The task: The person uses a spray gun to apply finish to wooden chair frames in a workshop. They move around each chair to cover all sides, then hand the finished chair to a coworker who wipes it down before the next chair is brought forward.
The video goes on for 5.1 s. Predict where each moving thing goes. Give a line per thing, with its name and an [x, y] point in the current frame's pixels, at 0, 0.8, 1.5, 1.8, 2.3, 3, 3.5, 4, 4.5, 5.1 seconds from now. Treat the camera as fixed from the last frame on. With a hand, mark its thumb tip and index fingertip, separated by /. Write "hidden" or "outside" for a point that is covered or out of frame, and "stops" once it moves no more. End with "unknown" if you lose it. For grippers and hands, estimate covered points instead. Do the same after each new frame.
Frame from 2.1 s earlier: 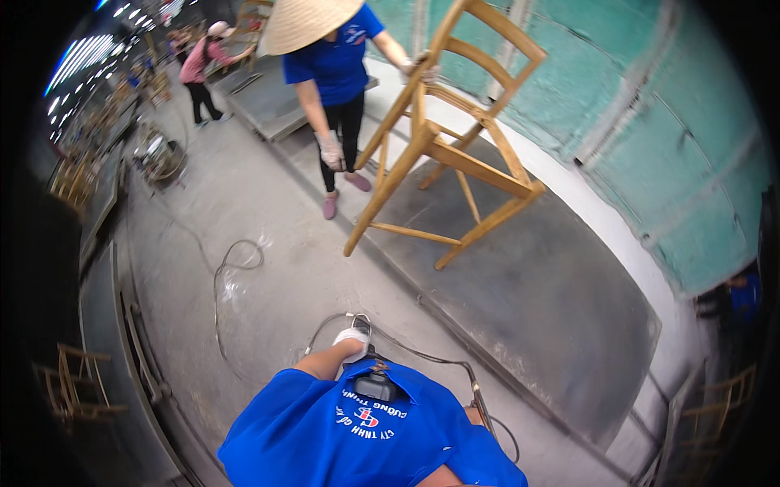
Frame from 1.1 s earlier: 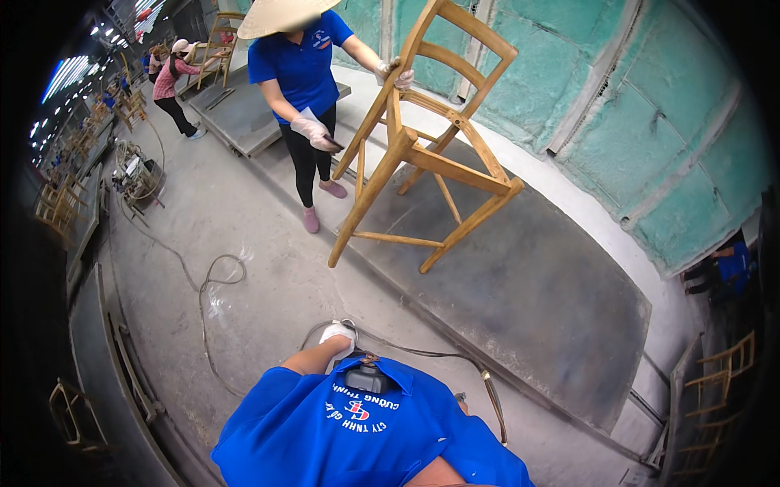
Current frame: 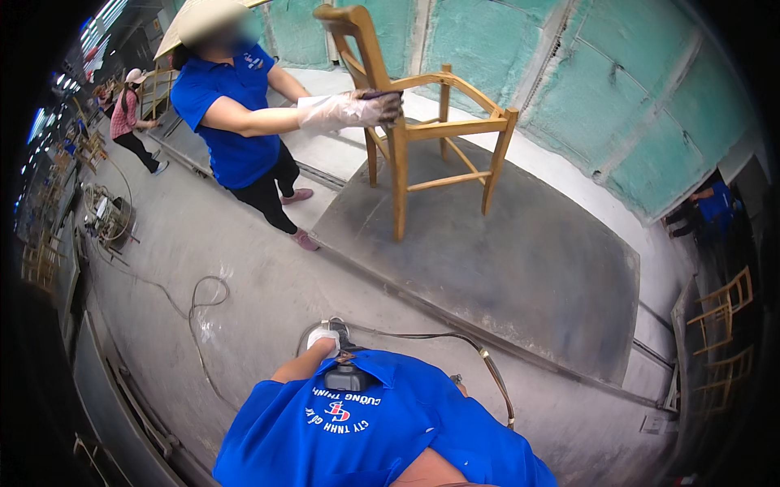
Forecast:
wooden chair frame: [420, 124] [447, 154] [447, 133] [433, 112] [425, 97] [422, 91] [417, 97] [437, 102] [436, 112] [432, 126]
metal spray gun: hidden [547, 310] [541, 296] [530, 280] [516, 248] [530, 194] [523, 165] [488, 256] [426, 196] [406, 189]
dark spray gun hose: [463, 337] [469, 314] [443, 313] [456, 313] [473, 307] [493, 269] [471, 239] [438, 315] [387, 273] [371, 272]
left hand: [333, 340]/[331, 339] [416, 154]/[428, 167] [434, 104]/[443, 112] [395, 125]/[377, 121] [362, 181]/[355, 188] [361, 183]/[353, 188] [363, 187]/[355, 193] [363, 182]/[358, 190] [372, 171]/[369, 176] [371, 188]/[364, 193]
right hand: [446, 381]/[450, 387] [553, 312]/[535, 318] [551, 308]/[526, 302] [537, 290]/[517, 285] [524, 259]/[503, 251] [534, 202]/[515, 194] [522, 165]/[508, 173] [486, 254]/[474, 263] [430, 201]/[415, 199] [404, 188]/[394, 200]

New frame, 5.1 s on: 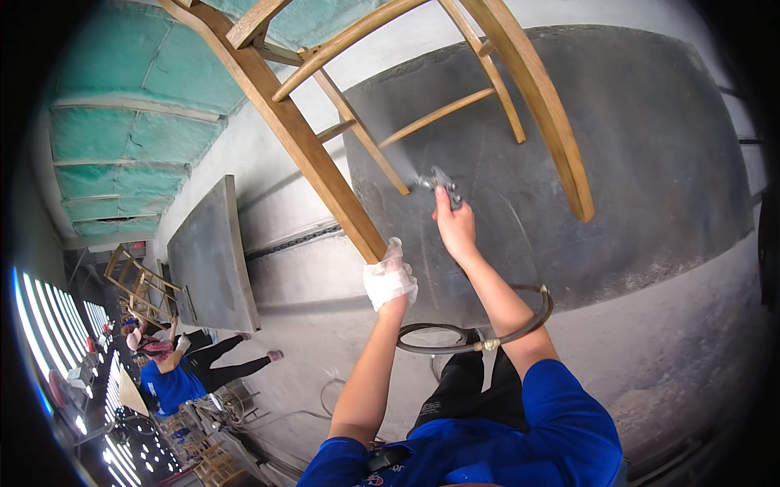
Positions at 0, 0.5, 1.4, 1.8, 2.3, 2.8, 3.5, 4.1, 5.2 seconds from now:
wooden chair frame: [384, 67] [333, 21] [330, 26] [352, 35] [304, 53] [231, 52] [180, 39] [180, 41] [210, 32]
metal spray gun: [441, 185] [409, 109] [436, 161] [495, 174] [537, 250] [440, 122] [368, 25] outside hidden
dark spray gun hose: [494, 343] [481, 303] [487, 328] [508, 325] [489, 422] [498, 420] [508, 368] [537, 371] outside
left hand: [398, 240]/[396, 252] [403, 246]/[400, 258] [404, 247]/[399, 259] [400, 240]/[397, 249] [405, 233]/[406, 250] [410, 229]/[413, 240] [413, 230]/[417, 241] [432, 247]/[433, 261] [457, 262]/[450, 265]
right hand: [438, 189]/[439, 212] [408, 116]/[403, 143] [429, 172]/[439, 171] [487, 180]/[496, 182] [524, 265]/[524, 264] [423, 158]/[456, 146] [351, 49]/[377, 66] outside unknown

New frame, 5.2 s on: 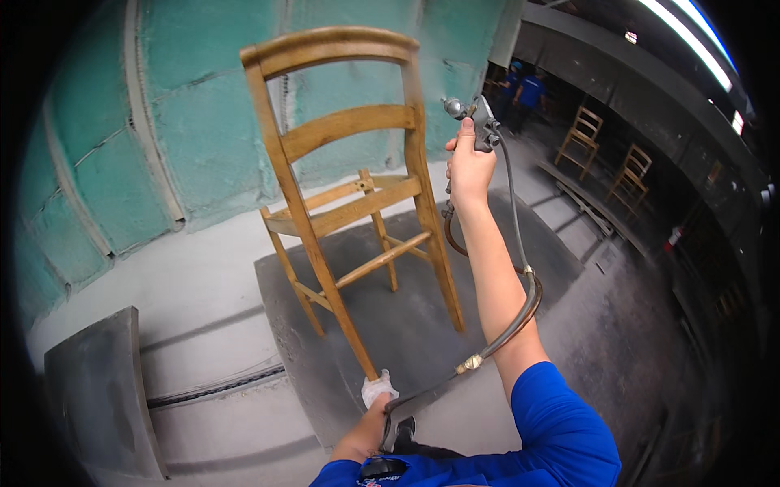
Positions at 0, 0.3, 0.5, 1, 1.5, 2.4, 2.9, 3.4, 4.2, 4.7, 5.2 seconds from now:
wooden chair frame: [356, 209] [359, 219] [366, 233] [390, 251] [375, 270] [355, 256] stops
metal spray gun: [477, 122] [489, 261] [497, 333] [507, 382] [516, 421] [520, 304] [497, 230] [411, 174] [399, 232] [418, 241] [427, 206]
dark spray gun hose: [487, 353] [477, 437] [480, 464] [477, 480] [449, 479] [483, 431] [505, 349] [467, 282] [461, 298] [496, 285] [504, 275]
left hand: [386, 369]/[378, 377] [386, 378]/[383, 381] [386, 380]/[380, 381] [374, 390]/[367, 387] [354, 363]/[349, 365] [426, 404]/[420, 389] [417, 376]/[413, 372] [415, 360]/[417, 368] [433, 356]/[439, 367] [444, 337]/[446, 344] [441, 330]/[441, 342]
right hand: [466, 118]/[454, 139] [481, 265]/[474, 278] [490, 333]/[480, 351] [503, 381]/[495, 392] [518, 420]/[506, 425] [524, 304]/[508, 309] [507, 225]/[490, 234] [411, 172]/[406, 184] [396, 230]/[396, 238] [421, 243]/[417, 246] [430, 209]/[424, 213]

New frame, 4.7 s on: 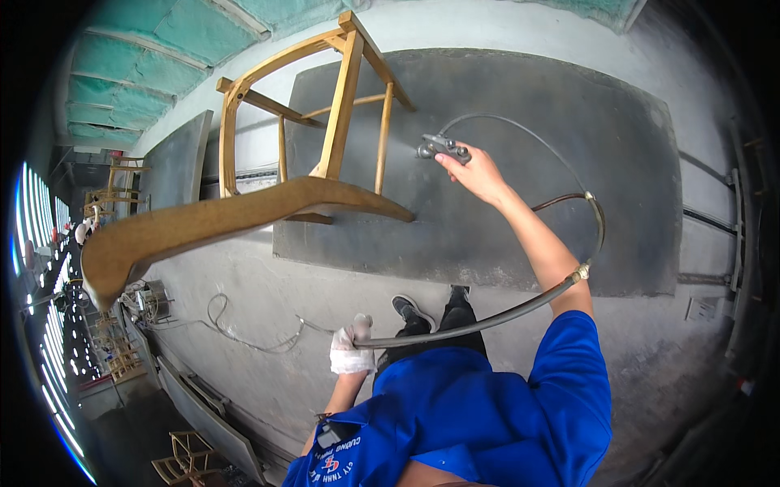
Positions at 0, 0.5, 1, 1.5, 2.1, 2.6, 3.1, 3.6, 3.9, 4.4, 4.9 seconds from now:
metal spray gun: [442, 149] [437, 106] [462, 123] [467, 225] [524, 351] [191, 404] [324, 260] [326, 266] [294, 279] [129, 387] [92, 431]
dark spray gun hose: [506, 317] [504, 334] [489, 344] [463, 370] [432, 442] [353, 464] [343, 411] [324, 393] [282, 412] [202, 439] [225, 453]
left hand: [363, 323]/[368, 328] [356, 318]/[362, 322] [340, 322]/[349, 328] [342, 342]/[349, 346] [357, 358]/[360, 358] [290, 400]/[303, 393] [262, 391]/[270, 387] [230, 353]/[236, 352] [212, 330]/[218, 328] [213, 330]/[225, 330] [232, 342]/[238, 341]
right hand: [438, 158]/[441, 155] [433, 118]/[431, 116] [453, 135]/[453, 151] [462, 223]/[459, 233] [544, 367]/[512, 349] [193, 409]/[203, 394] [317, 260]/[321, 265] [326, 277]/[329, 260] [303, 298]/[294, 274] [141, 388]/[124, 384] [96, 419]/[123, 443]

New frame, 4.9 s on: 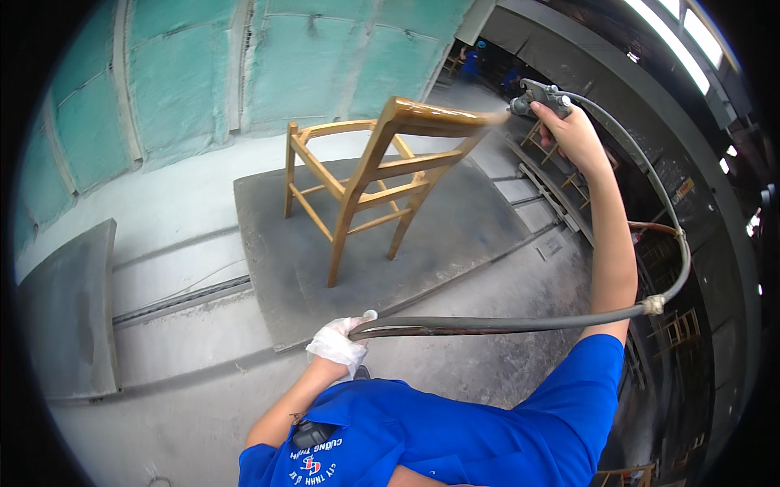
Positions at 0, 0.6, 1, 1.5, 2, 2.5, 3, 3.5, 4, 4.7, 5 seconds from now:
wooden chair frame: [372, 177] [372, 177] [372, 177] [372, 177] [372, 177] [372, 177] [372, 177] [372, 177] [372, 177] [393, 192] [403, 200]
metal spray gun: [541, 100] [494, 156] [415, 230] [409, 255] [422, 217] [440, 191] [513, 160] [499, 208] [457, 254] [481, 275] [484, 287]
dark spray gun hose: [536, 324] [507, 356] [467, 355] [445, 342] [454, 339] [459, 339] [468, 350] [453, 383] [406, 383] [408, 369] [397, 372]
left hand: [370, 328]/[367, 335] [352, 323]/[353, 332] [328, 343]/[326, 357] [332, 350]/[331, 373] [344, 340]/[340, 359] [330, 327]/[324, 348] [330, 329]/[326, 347] [318, 336]/[316, 354] [285, 373]/[284, 380] [300, 161]/[304, 151] [297, 163]/[302, 151]
right hand: [532, 104]/[541, 124] [490, 165]/[498, 147] [417, 239]/[419, 224] [407, 258]/[411, 252] [416, 221]/[418, 228] [433, 195]/[435, 201] [505, 162]/[503, 172] [494, 215]/[487, 222] [453, 249]/[446, 258] [481, 273]/[474, 285] [483, 284]/[472, 297]

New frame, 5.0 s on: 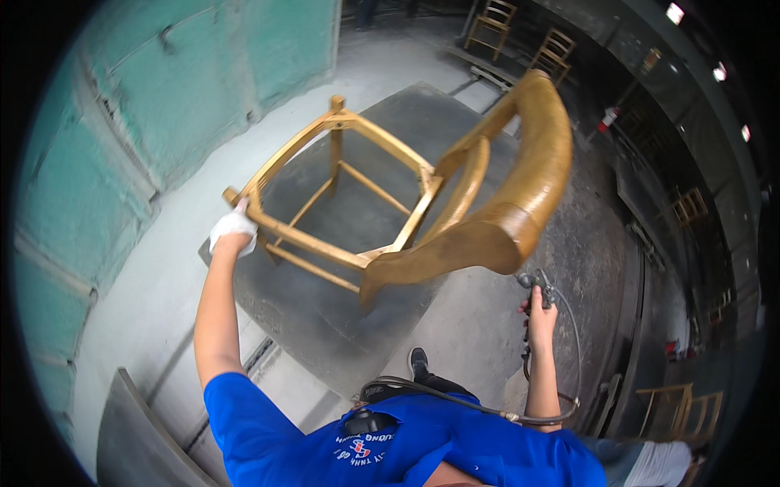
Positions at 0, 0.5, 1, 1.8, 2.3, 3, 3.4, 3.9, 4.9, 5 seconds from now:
wooden chair frame: [402, 207] [329, 215] [379, 158] [357, 199] [357, 199] [357, 199] [357, 199] [357, 199] [382, 170] [384, 165]
metal spray gun: [537, 287] [532, 249] [607, 167] [463, 235] [459, 228] [494, 293] [428, 314] [477, 282] [560, 225] [566, 229]
dark spray gun hose: [487, 410] [516, 373] [584, 340] [491, 356] [513, 366] [536, 419] [486, 408] [540, 405] [517, 377] [515, 376]
left hand: [249, 225]/[245, 202] [262, 348]/[224, 344] [407, 274]/[375, 267] [409, 406]/[423, 414] [415, 403]/[426, 413] [421, 414]/[427, 422] [393, 437]/[407, 445] [428, 417]/[433, 427] [282, 212]/[262, 168] [280, 215]/[265, 166]
right hand: [537, 287]/[528, 301] [536, 244]/[521, 254] [615, 178]/[594, 172] [460, 232]/[455, 239] [457, 234]/[456, 231] [497, 300]/[483, 308] [424, 313]/[421, 320] [479, 292]/[469, 282] [561, 227]/[552, 237] [565, 228]/[554, 240]

